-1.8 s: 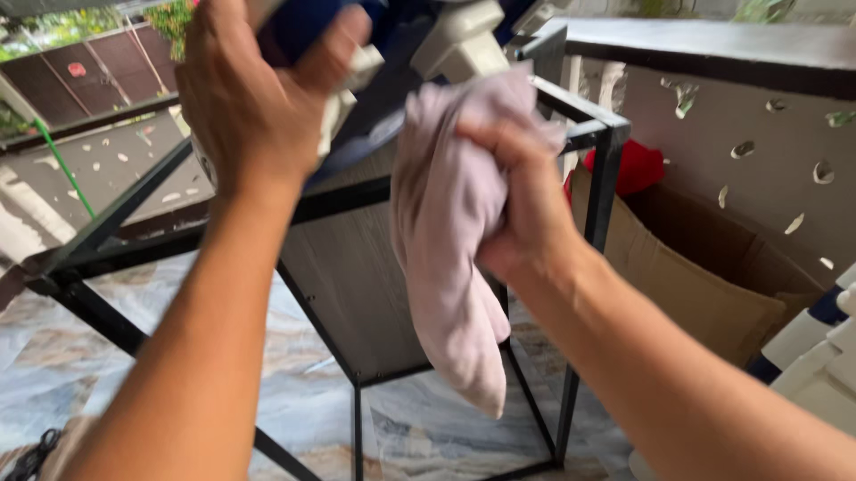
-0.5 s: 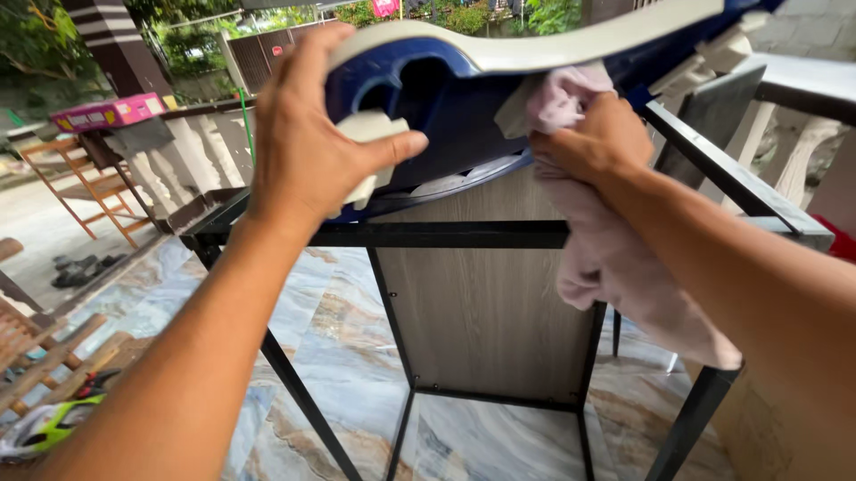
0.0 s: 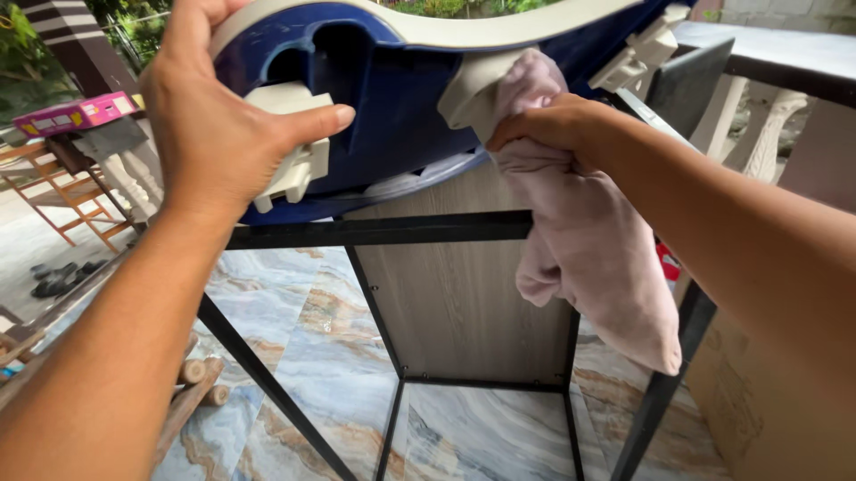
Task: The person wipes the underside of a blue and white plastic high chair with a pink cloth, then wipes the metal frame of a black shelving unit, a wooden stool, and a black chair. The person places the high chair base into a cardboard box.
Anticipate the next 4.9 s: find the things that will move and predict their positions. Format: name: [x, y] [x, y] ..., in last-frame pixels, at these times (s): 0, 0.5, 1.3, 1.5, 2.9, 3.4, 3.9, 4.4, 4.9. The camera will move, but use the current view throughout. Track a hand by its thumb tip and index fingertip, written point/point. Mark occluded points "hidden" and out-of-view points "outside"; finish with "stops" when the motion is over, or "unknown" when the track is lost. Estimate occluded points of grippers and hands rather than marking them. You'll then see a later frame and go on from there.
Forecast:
blue and white high chair tray: [428, 107] [391, 133] [394, 129] [391, 129] [382, 131] [387, 107] [386, 88] [414, 71] [402, 99]
pink cloth: [588, 227] [589, 250] [578, 252] [556, 230] [510, 224] [429, 265] [444, 230] [486, 217] [482, 218]
left hand: [336, 109]/[247, 20] [320, 105]/[240, 15] [315, 95]/[237, 13] [319, 100]/[243, 14] [305, 107]/[231, 42] [329, 76]/[270, 20] [310, 36]/[256, 7] [324, 30]/outside [297, 71]/[280, 46]
right hand: [494, 144]/[507, 147] [491, 156]/[520, 134] [474, 146]/[508, 82] [460, 76]/[508, 52] [506, 97]/[537, 51] [413, 160]/[430, 120] [490, 82]/[477, 80] [508, 44]/[508, 37] [429, 100]/[500, 49]

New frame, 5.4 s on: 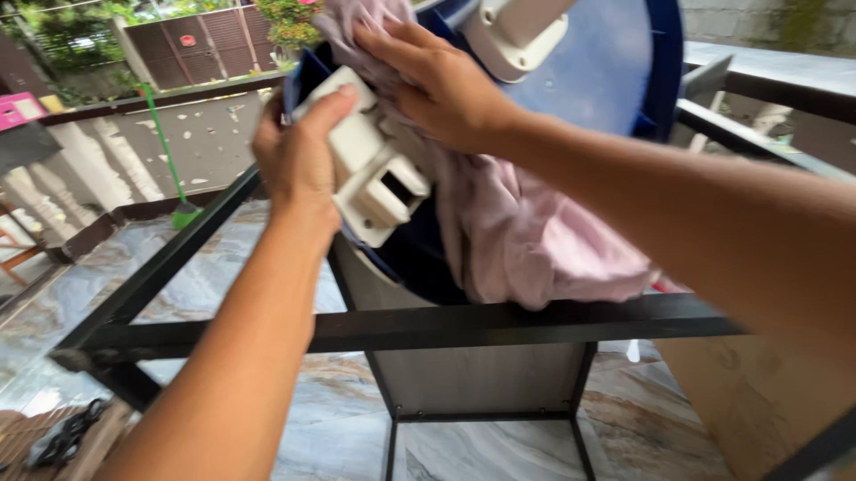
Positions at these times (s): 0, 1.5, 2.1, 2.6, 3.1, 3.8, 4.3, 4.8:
blue and white high chair tray: [522, 114] [491, 129] [520, 137] [500, 126] [498, 146] [483, 144] [501, 150] [487, 141]
pink cloth: [515, 214] [527, 202] [504, 208] [511, 242] [579, 207] [552, 195] [575, 192] [575, 195]
left hand: [342, 93]/[313, 77] [348, 117]/[315, 91] [339, 114]/[323, 107] [327, 114]/[305, 98] [340, 113]/[314, 104] [335, 110]/[309, 101] [339, 111]/[311, 98] [336, 109]/[316, 102]
right hand: [405, 79]/[360, 25] [412, 93]/[354, 51] [339, 83]/[328, 62] [438, 184]/[396, 109] [573, 140]/[562, 88] [512, 182]/[523, 90] [492, 204]/[498, 125] [494, 193]/[508, 117]

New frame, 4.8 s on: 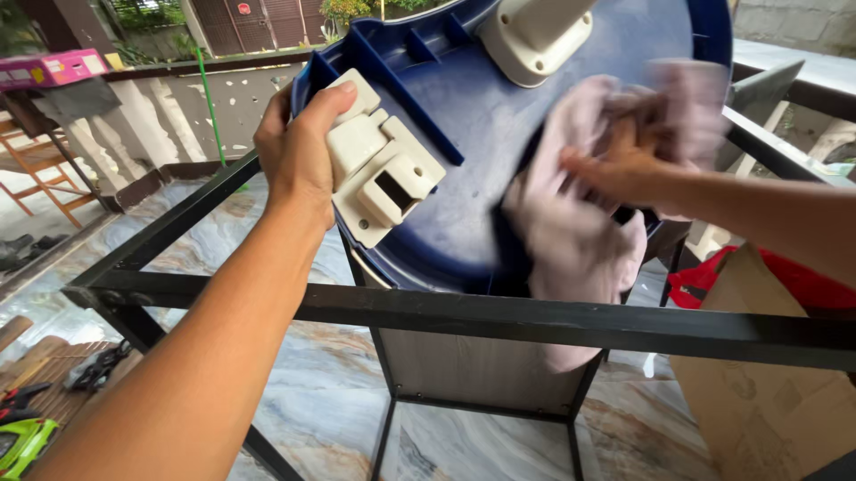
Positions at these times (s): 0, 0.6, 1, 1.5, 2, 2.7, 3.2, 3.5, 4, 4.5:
blue and white high chair tray: [502, 140] [509, 138] [522, 154] [522, 158] [535, 169] [555, 172] [562, 181] [565, 186] [564, 202] [553, 188]
pink cloth: [595, 207] [601, 221] [552, 214] [616, 193] [639, 151] [619, 137] [618, 145] [617, 157] [622, 161] [617, 169]
left hand: [347, 93]/[334, 83] [348, 100]/[314, 70] [366, 109]/[355, 90] [374, 143]/[357, 102] [374, 151]/[360, 115] [356, 168]/[342, 135] [359, 173]/[360, 150] [382, 204]/[372, 177] [365, 204]/[377, 195] [375, 173]/[379, 168]
right hand: [509, 194]/[536, 117] [549, 175]/[599, 118] [493, 219]/[492, 138] [556, 177]/[554, 126] [589, 114]/[594, 75] [583, 86]/[560, 62] [557, 100]/[541, 86] [555, 105]/[540, 89] [559, 113]/[544, 97] [546, 131]/[560, 107]

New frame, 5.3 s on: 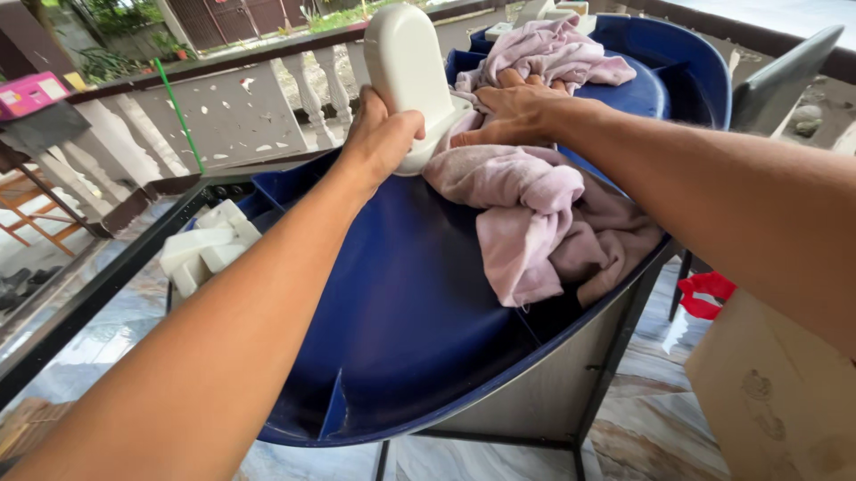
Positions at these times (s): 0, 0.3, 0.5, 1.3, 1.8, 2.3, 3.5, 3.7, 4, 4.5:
blue and white high chair tray: [461, 234] [458, 239] [465, 221] [482, 230] [482, 221] [474, 227] [461, 220] [461, 207] [456, 220] [489, 216]
pink cloth: [542, 180] [552, 174] [584, 156] [621, 156] [595, 162] [587, 168] [563, 228] [485, 307] [547, 245] [569, 210]
left hand: [420, 121]/[397, 99] [448, 112]/[404, 93] [454, 109]/[408, 88] [470, 120]/[419, 94] [476, 114]/[422, 91] [471, 116]/[424, 95] [456, 112]/[370, 86] [458, 103]/[391, 91] [459, 102]/[390, 78] [476, 99]/[418, 75]
right hand: [455, 149]/[480, 98] [492, 142]/[505, 83] [557, 95]/[590, 55] [588, 89]/[600, 74] [514, 70]/[532, 47] [571, 114]/[610, 78] [601, 182]/[630, 179] [458, 292]/[445, 228] [535, 207]/[539, 169] [534, 121]/[539, 110]

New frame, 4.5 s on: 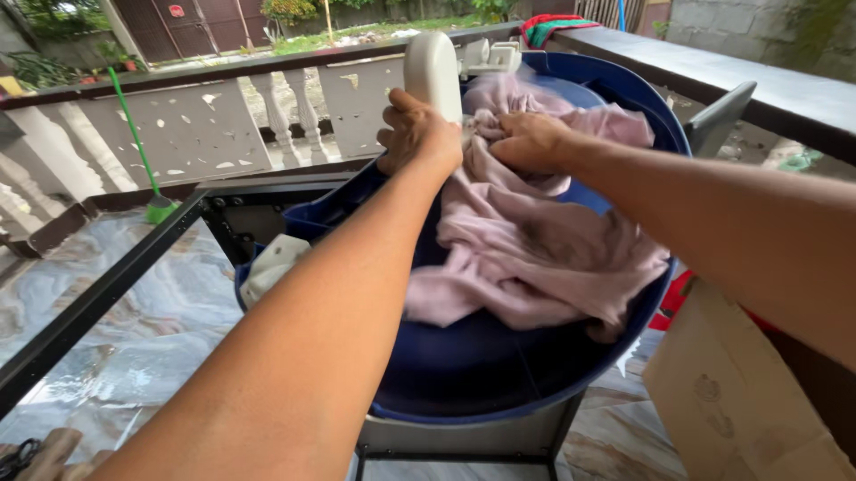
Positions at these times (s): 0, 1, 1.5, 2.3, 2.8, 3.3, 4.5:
blue and white high chair tray: [468, 227] [509, 189] [518, 191] [525, 194] [489, 189] [492, 186] [481, 182]
pink cloth: [535, 220] [494, 215] [537, 209] [450, 137] [573, 182] [503, 226] [555, 199]
left hand: [453, 122]/[399, 100] [366, 163]/[349, 158] [362, 187]/[359, 178] [362, 182]/[363, 170] [362, 180]/[341, 175] [355, 171]/[335, 177] [354, 179]/[328, 185]
right hand: [501, 142]/[503, 133] [462, 141]/[488, 106] [441, 144]/[430, 121] [411, 172]/[385, 147] [559, 112]/[562, 91] [501, 285]/[453, 178] [508, 169]/[510, 135]

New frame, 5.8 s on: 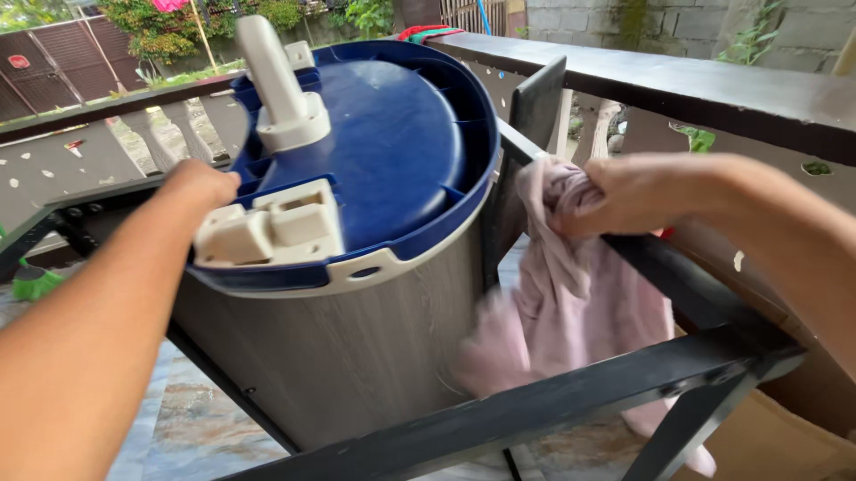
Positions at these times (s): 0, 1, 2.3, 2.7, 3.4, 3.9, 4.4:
blue and white high chair tray: [361, 167] [372, 160] [519, 73] [777, 122] outside outside outside
pink cloth: [575, 294] [617, 349] [617, 349] [617, 349] hidden hidden hidden
left hand: [240, 176]/[209, 178] [284, 177]/[279, 191] outside/[472, 6] outside outside outside [774, 177]/[708, 153]
right hand: [561, 220]/[594, 205] [369, 331]/[347, 256] [613, 169]/[668, 27] [833, 251]/outside outside outside outside

